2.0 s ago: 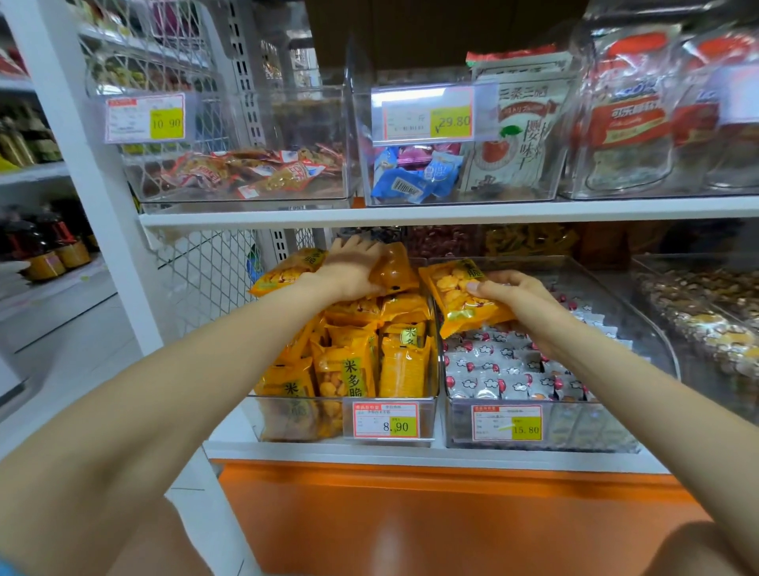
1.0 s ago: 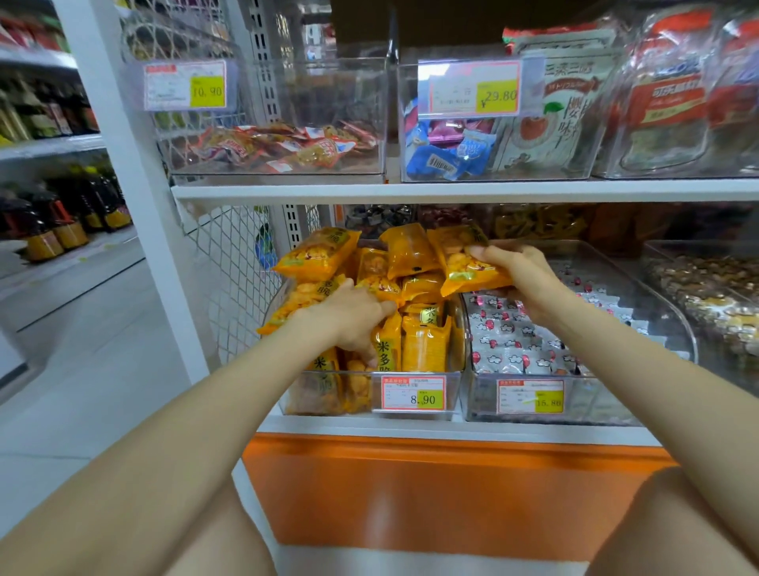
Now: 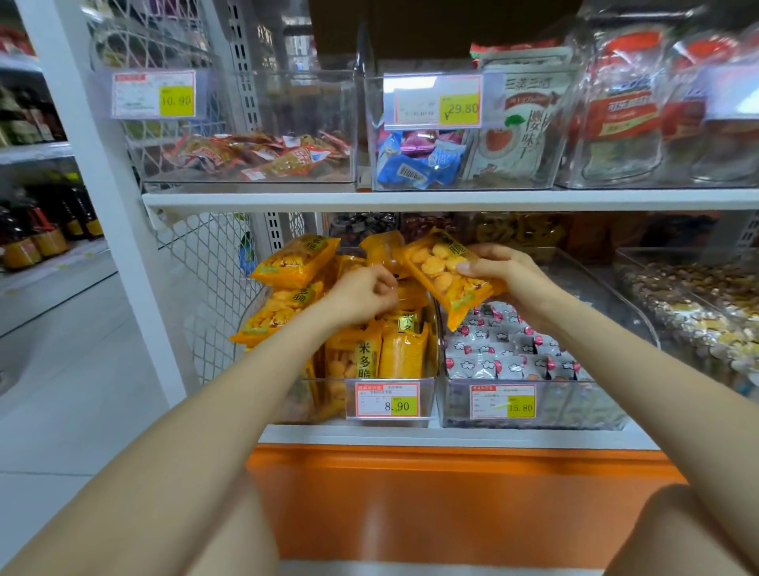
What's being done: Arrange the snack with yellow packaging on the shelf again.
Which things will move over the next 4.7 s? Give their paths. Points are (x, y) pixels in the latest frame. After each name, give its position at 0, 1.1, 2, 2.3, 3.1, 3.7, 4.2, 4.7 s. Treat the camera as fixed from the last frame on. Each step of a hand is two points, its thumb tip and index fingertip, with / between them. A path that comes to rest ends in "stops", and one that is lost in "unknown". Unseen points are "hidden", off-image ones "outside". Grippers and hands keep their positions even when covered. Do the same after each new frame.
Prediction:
yellow rice cracker packet: (448, 273) (306, 287) (329, 275) (371, 267) (378, 288) (403, 338) (402, 342) hidden
yellow rice cracker packet: (403, 355) (404, 356) (416, 300) (451, 286) (487, 296) (467, 293) (452, 284) (402, 352)
left hand: (400, 300)/(396, 282) (289, 257)/(279, 249) (311, 249)/(301, 240) (349, 243)/(333, 231) (358, 275)/(351, 253) (404, 323)/(403, 296) (401, 341)/(399, 292) (334, 309)/(341, 294)
right hand: (456, 270)/(457, 253) (383, 360)/(401, 329) (423, 302)/(414, 253) (484, 294)/(465, 252) (504, 272)/(519, 274) (493, 274)/(493, 252) (479, 275)/(476, 248) (395, 338)/(384, 311)

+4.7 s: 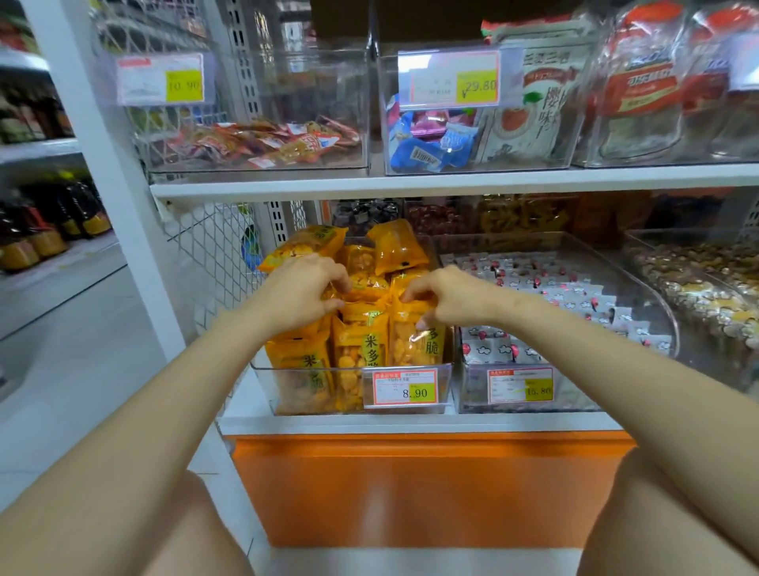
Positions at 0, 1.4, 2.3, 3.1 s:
yellow rice cracker packet: (397, 246) (403, 248) (402, 240) (371, 244)
left hand: (348, 298)/(354, 282) (333, 285)/(335, 279) (326, 277)/(330, 273) (343, 273)/(346, 269)
right hand: (410, 325)/(397, 298) (393, 285)/(386, 238) (357, 291)/(342, 265) (384, 248)/(384, 240)

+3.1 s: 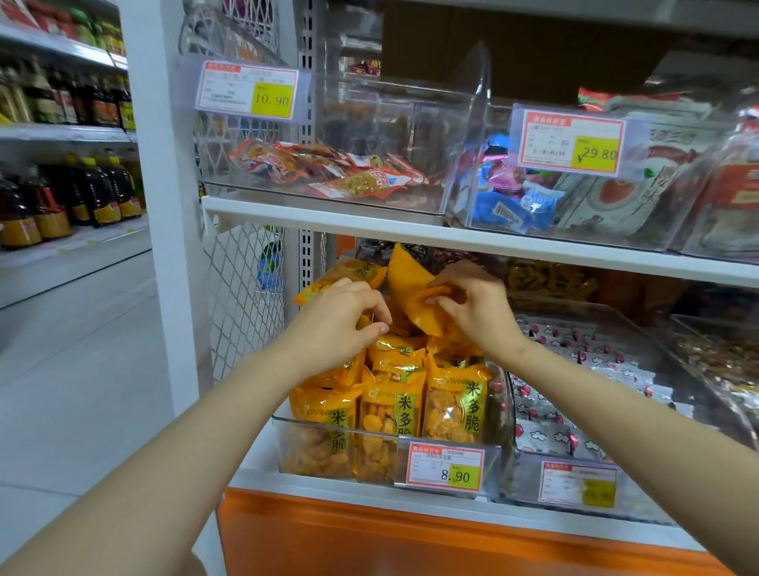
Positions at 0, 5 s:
yellow rice cracker packet: (417, 291) (495, 301)
left hand: (390, 321)/(393, 317) (430, 351)/(410, 323)
right hand: (431, 297)/(432, 289) (502, 327)/(492, 277)

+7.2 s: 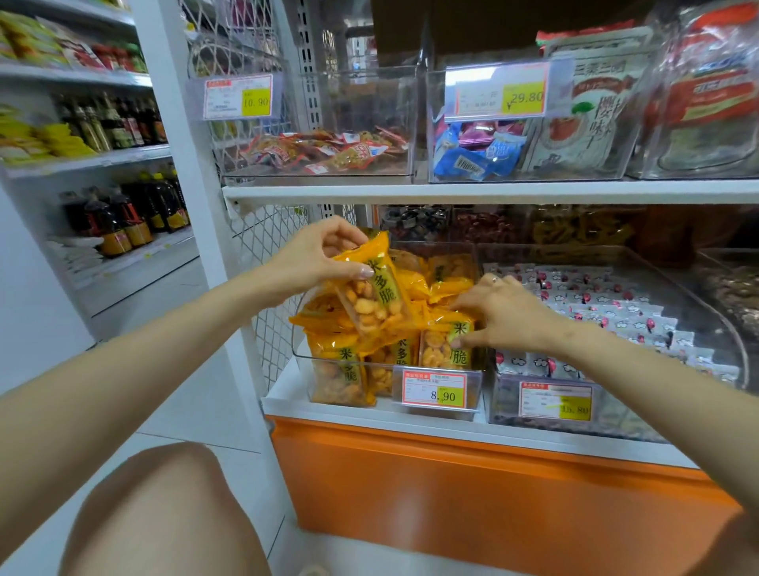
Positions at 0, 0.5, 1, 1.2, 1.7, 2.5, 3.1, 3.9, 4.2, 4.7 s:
yellow rice cracker packet: (376, 291) (399, 319) (396, 323) (398, 326) (395, 335) (412, 290) (418, 289) (396, 322) (400, 326) (395, 336)
left hand: (373, 273)/(370, 244) (414, 299)/(407, 277) (396, 328)/(403, 283) (398, 337)/(401, 288) (394, 341)/(397, 295) (392, 296)/(385, 264) (406, 304)/(393, 273) (397, 312)/(406, 282) (400, 318)/(403, 289) (389, 340)/(391, 308)
right hand: (446, 342)/(439, 303) (452, 336)/(444, 298) (454, 335)/(446, 302) (453, 335)/(445, 304) (447, 337)/(436, 299) (446, 293)/(447, 268) (431, 283)/(434, 231) (437, 347)/(427, 305) (448, 325)/(439, 286) (435, 319)/(436, 289)

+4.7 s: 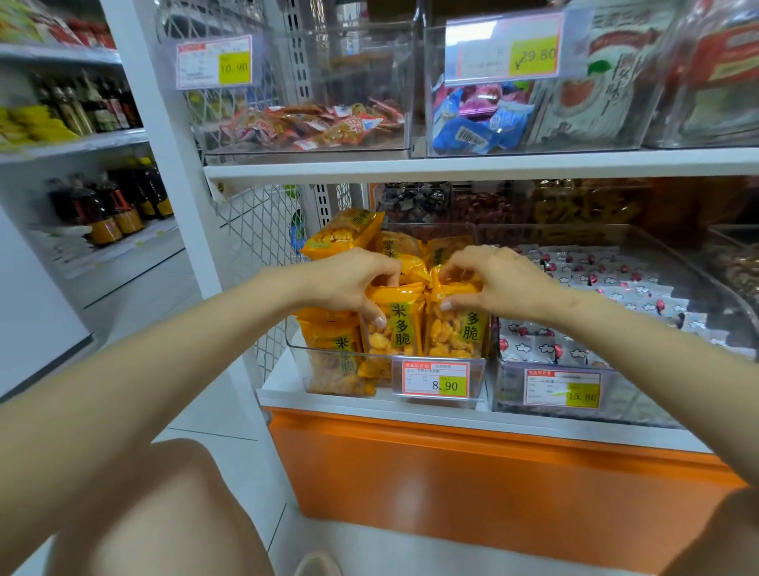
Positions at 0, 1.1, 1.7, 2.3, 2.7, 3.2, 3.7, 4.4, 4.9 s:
yellow rice cracker packet: (457, 323) (453, 329) (452, 333) (454, 331) (450, 332) (451, 333) (451, 333) (452, 329) (451, 338)
yellow rice cracker packet: (394, 324) (393, 325) (392, 342) (395, 335) (393, 342) (395, 348) stops
left hand: (387, 328)/(388, 294) (392, 310)/(394, 291) (387, 335)/(389, 312) (392, 324)/(396, 302) (391, 338)/(394, 312) (395, 347)/(398, 322) (394, 340)/(400, 318) (406, 338)/(408, 318) (432, 326)/(439, 318)
right hand: (435, 305)/(435, 273) (419, 285)/(422, 290) (415, 301)/(421, 305) (419, 285)/(432, 285) (410, 300)/(421, 302) (418, 306)/(426, 308) (416, 300)/(428, 300) (449, 331)/(453, 313) (450, 278)/(446, 269)

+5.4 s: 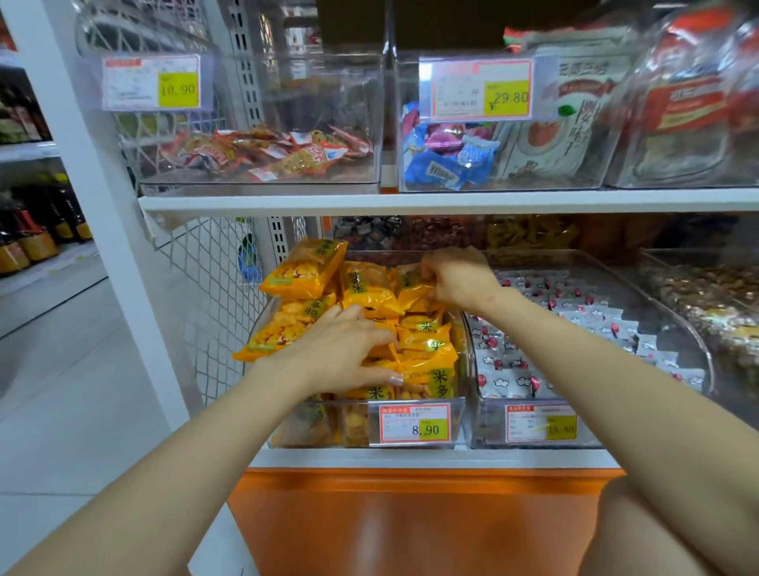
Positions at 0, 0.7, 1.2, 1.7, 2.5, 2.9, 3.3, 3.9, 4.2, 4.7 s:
yellow rice cracker packet: (305, 267) (305, 267) (305, 267) (305, 267) (305, 267) (310, 268) (311, 267) (293, 273) (304, 271) (369, 317)
yellow rice cracker packet: (369, 289) (362, 286) (363, 292) (364, 300) (371, 307) (391, 276) (375, 289) (363, 280) (363, 279) (366, 268)
left hand: (403, 376)/(400, 341) (331, 309)/(328, 304) (345, 317)/(343, 304) (315, 312)/(284, 264) (319, 311)/(302, 272) (307, 290)/(281, 256) (295, 282)/(284, 287) (265, 283)/(251, 293) (277, 281)/(262, 293) (352, 325)/(331, 335)
right hand: (426, 289)/(424, 273) (343, 300)/(376, 275) (386, 285)/(369, 261) (384, 309)/(354, 273) (403, 320)/(383, 271) (407, 278)/(428, 252) (397, 309)/(398, 270) (371, 302)/(382, 280) (375, 306)/(382, 286) (428, 312)/(424, 261)

